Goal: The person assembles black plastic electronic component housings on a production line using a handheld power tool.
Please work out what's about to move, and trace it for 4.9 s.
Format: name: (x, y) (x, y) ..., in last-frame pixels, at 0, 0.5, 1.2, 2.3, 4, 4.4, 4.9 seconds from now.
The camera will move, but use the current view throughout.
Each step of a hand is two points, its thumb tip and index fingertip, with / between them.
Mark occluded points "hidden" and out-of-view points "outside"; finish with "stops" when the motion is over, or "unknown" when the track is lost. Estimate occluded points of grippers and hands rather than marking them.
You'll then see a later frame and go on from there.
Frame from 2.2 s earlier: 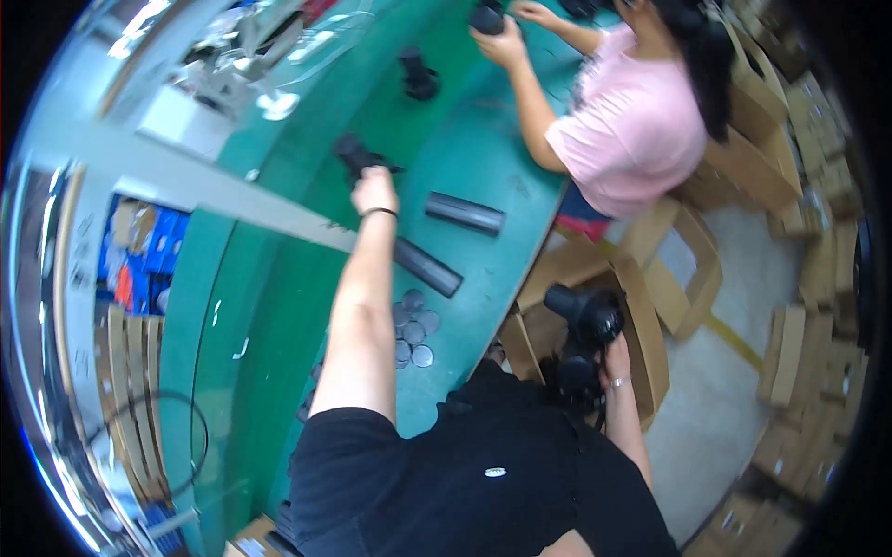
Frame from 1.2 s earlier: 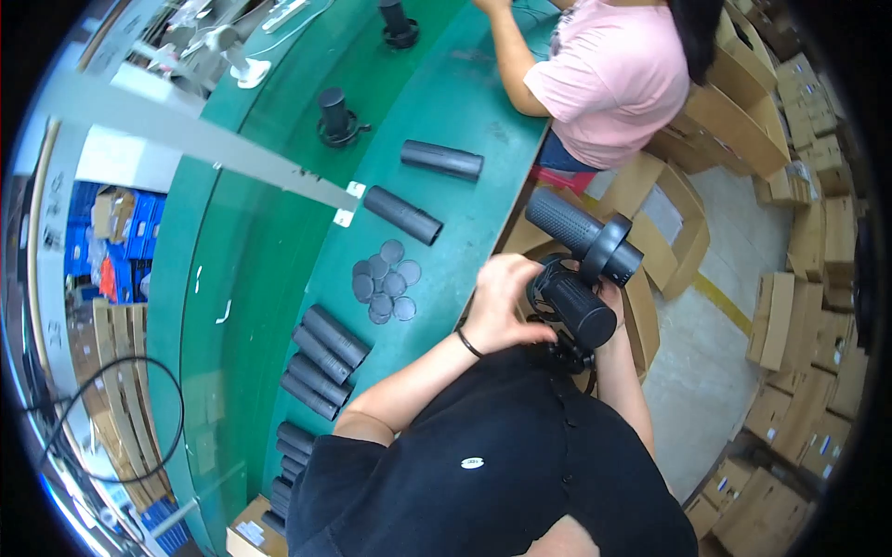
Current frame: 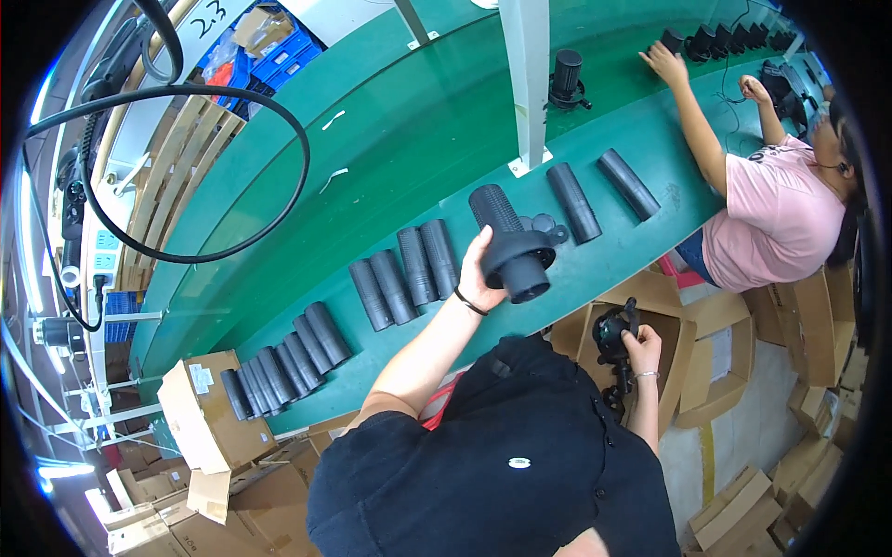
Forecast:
black flanged plastic housing: (510, 244) (470, 169) (485, 116) stops
black flanged plastic housing: (616, 334) (610, 336) (613, 292) (417, 162) (452, 146) stops
left hand: (480, 226)/(518, 227) (486, 173)/(459, 155) (542, 216)/(542, 215) (431, 168)/(403, 142) (408, 157)/(367, 145) (560, 310)/(566, 304) (574, 388)/(578, 384)
right hand: (626, 332)/(634, 340) (611, 345)/(626, 347) (622, 329)/(629, 318) (596, 337)/(596, 331) (570, 436)/(570, 438) (540, 432)/(538, 430) (555, 408)/(555, 407)

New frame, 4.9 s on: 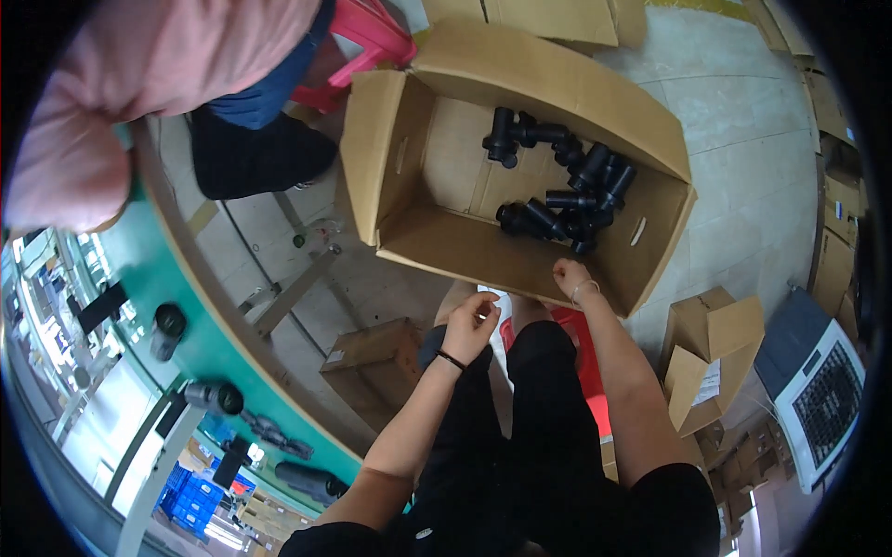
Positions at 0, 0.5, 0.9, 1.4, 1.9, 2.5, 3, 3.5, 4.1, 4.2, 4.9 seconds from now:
black flanged plastic housing: (502, 136) (502, 136) (502, 136) (502, 136) (500, 137) (523, 239) (462, 399) outside outside outside (256, 494)
black flanged plastic housing: (542, 132) (542, 132) (542, 132) (542, 132) (542, 141) (585, 212) (522, 296) (323, 513) (282, 538) (286, 543) (279, 519)
small round black cap: hidden hidden hidden (489, 231) (488, 228) (474, 294) (309, 436) (304, 451) hidden hidden hidden
left hand: (497, 312)/(495, 300) (494, 240)/(496, 232) (502, 237)/(503, 229) (475, 213)/(483, 214) (485, 215)/(490, 214) (462, 296)/(474, 278) (319, 432)/(299, 433) (313, 450)/(292, 445) (309, 531)/(296, 499) (301, 535)/(286, 505) (258, 446)/(257, 458)
right hand: (555, 274)/(554, 270) (516, 188)/(522, 176) (507, 166)/(527, 150) (495, 232)/(480, 207) (514, 156)/(520, 141) (557, 235)/(558, 221) (524, 324)/(513, 304) (377, 486)/(356, 480) (345, 529)/(311, 522) (331, 531)/(299, 523) (299, 498)/(260, 491)

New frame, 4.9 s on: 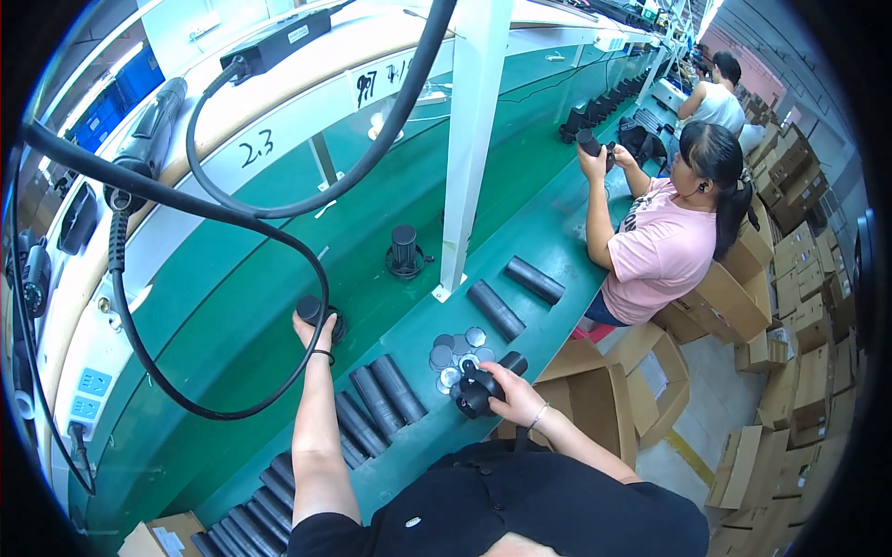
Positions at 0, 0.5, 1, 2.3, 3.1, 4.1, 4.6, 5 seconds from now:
black flanged plastic housing: (318, 319) (388, 264) stops
black flanged plastic housing: (484, 386) (415, 414) (387, 406) (394, 398) (331, 312) stops
black corded electric screwdriver: (148, 138) hidden hidden hidden hidden hidden hidden (658, 356)
left hand: (336, 314)/(302, 305) (382, 380)/(408, 368) (362, 387)/(348, 377) (362, 382)/(367, 377) (269, 351)/(254, 353) (339, 464)/(340, 461) (320, 469)/(322, 468) (354, 455)/(356, 448)
right hand: (496, 399)/(484, 363) (464, 417)/(434, 387) (437, 424)/(435, 389) (442, 399)/(431, 357) (461, 394)/(455, 391) (158, 192)/(139, 181) (154, 239)/(130, 214) (720, 480)/(769, 467)

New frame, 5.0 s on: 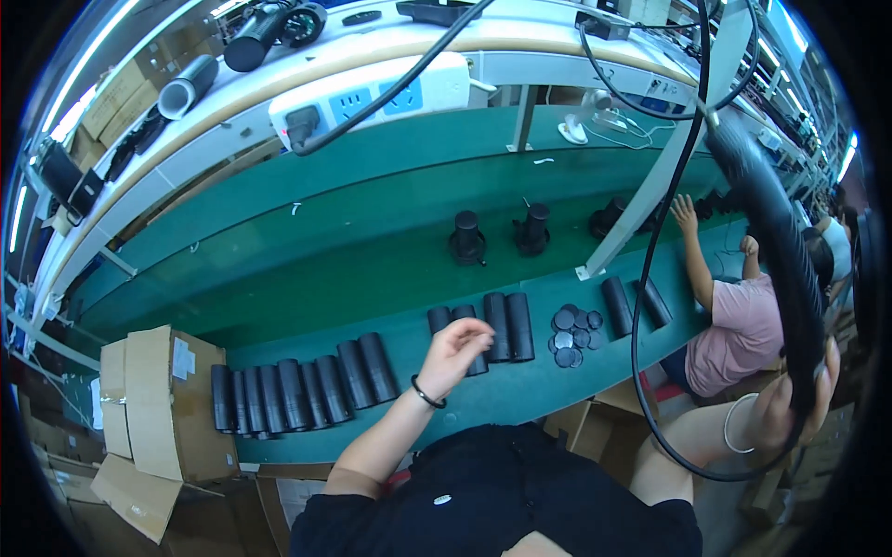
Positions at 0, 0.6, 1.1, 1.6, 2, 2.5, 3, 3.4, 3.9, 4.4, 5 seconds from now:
black corded electric screwdriver: (774, 244) (576, 336) (557, 315) (561, 335) (549, 311) (542, 322) (555, 320) (571, 324) (627, 319) (613, 335) (631, 330)
black plastic tube: (440, 326) (440, 326) (440, 326) (440, 326) (440, 326) (440, 326) (440, 326) (440, 326) (440, 326) (440, 344) (474, 385)
left hand: (487, 340)/(492, 335) (523, 311)/(558, 324) (523, 322)/(537, 307) (538, 341)/(545, 318) (508, 318)/(537, 339) (496, 322)/(522, 345) (508, 320)/(535, 343) (510, 321)/(542, 350) (421, 303)/(435, 306) (448, 325)/(411, 310) (483, 396)/(471, 365)
right hand: (796, 380)/(825, 369) (617, 364)/(632, 327) (533, 376)/(531, 330) (579, 353)/(566, 291) (544, 309)/(543, 277) (581, 323)/(542, 285) (575, 336)/(556, 282) (550, 327)/(557, 295) (607, 319)/(624, 291) (587, 343)/(606, 306) (645, 337)/(647, 297)

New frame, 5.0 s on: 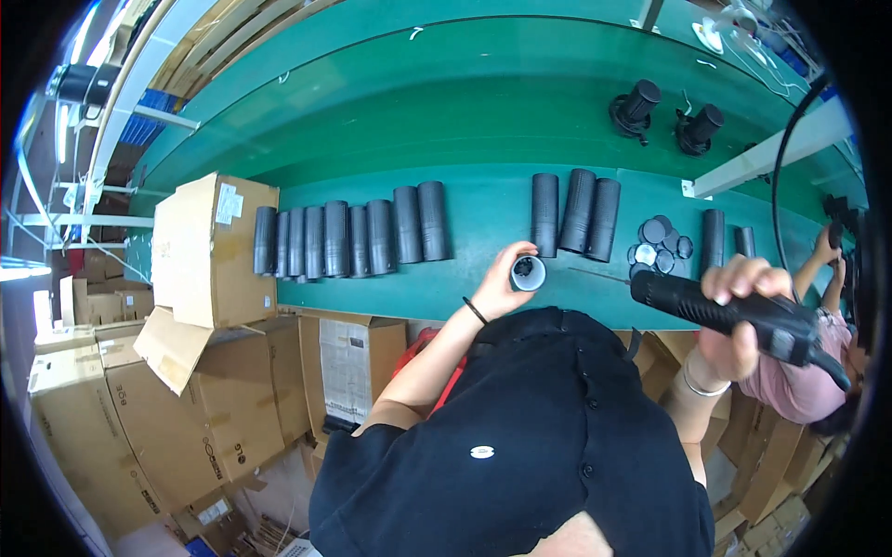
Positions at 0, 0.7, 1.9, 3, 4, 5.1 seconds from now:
black corded electric screwdriver: (725, 315) (609, 304) (605, 301) (594, 317) (589, 326) (757, 360)
black plastic tube: (527, 272) (536, 290) (545, 290) (549, 291) (550, 293) (540, 285)
left hand: (533, 288)/(529, 249) (545, 303)/(541, 268) (548, 303)/(547, 269) (552, 304)/(549, 269) (555, 306)/(551, 269) (560, 302)/(559, 266)
right hand: (736, 336)/(759, 283) (581, 321)/(599, 282) (578, 316)/(594, 281) (559, 337)/(590, 291) (566, 338)/(581, 316) (730, 378)/(751, 356)

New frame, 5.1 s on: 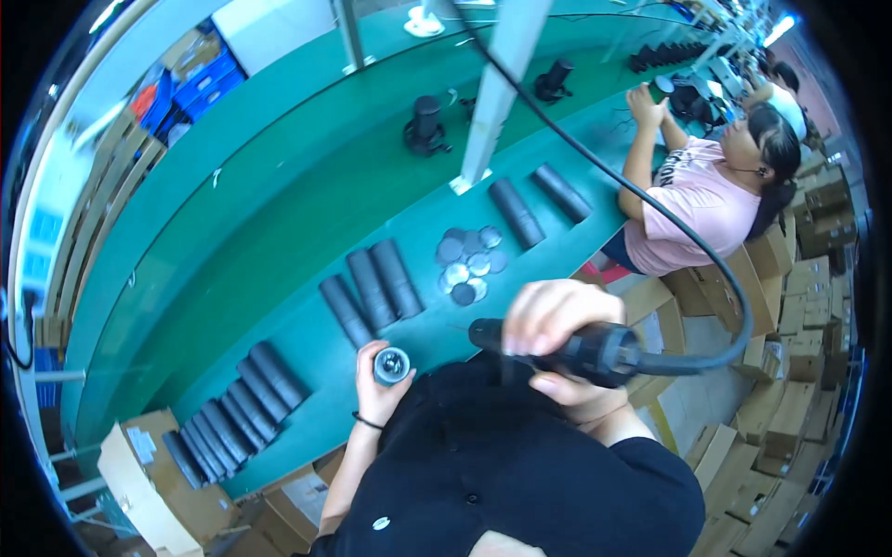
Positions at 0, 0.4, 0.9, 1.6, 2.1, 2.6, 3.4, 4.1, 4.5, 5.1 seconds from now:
black corded electric screwdriver: (557, 347) (577, 228) (580, 205) (586, 175) (624, 189) (580, 213) (553, 226) (556, 236) (558, 245) (554, 251)
black plastic tube: (390, 365) (442, 312) (448, 306) (450, 309) (462, 309) (470, 299) (470, 301) (472, 301) (470, 300) (457, 314)
left hand: (413, 368)/(387, 344) (463, 325)/(436, 292) (473, 312)/(440, 289) (474, 313)/(444, 292) (481, 315)/(456, 290) (483, 312)/(466, 281) (485, 312)/(467, 283) (485, 311)/(469, 282) (484, 312)/(466, 282) (483, 320)/(458, 294)
right hand: (534, 385)/(541, 354) (563, 250)/(563, 223) (574, 228)/(562, 197) (591, 194)/(580, 160) (645, 225)/(627, 183) (577, 237)/(568, 202) (546, 247)/(539, 218) (545, 261)/(539, 231) (541, 272)/(538, 244) (548, 279)/(539, 254)

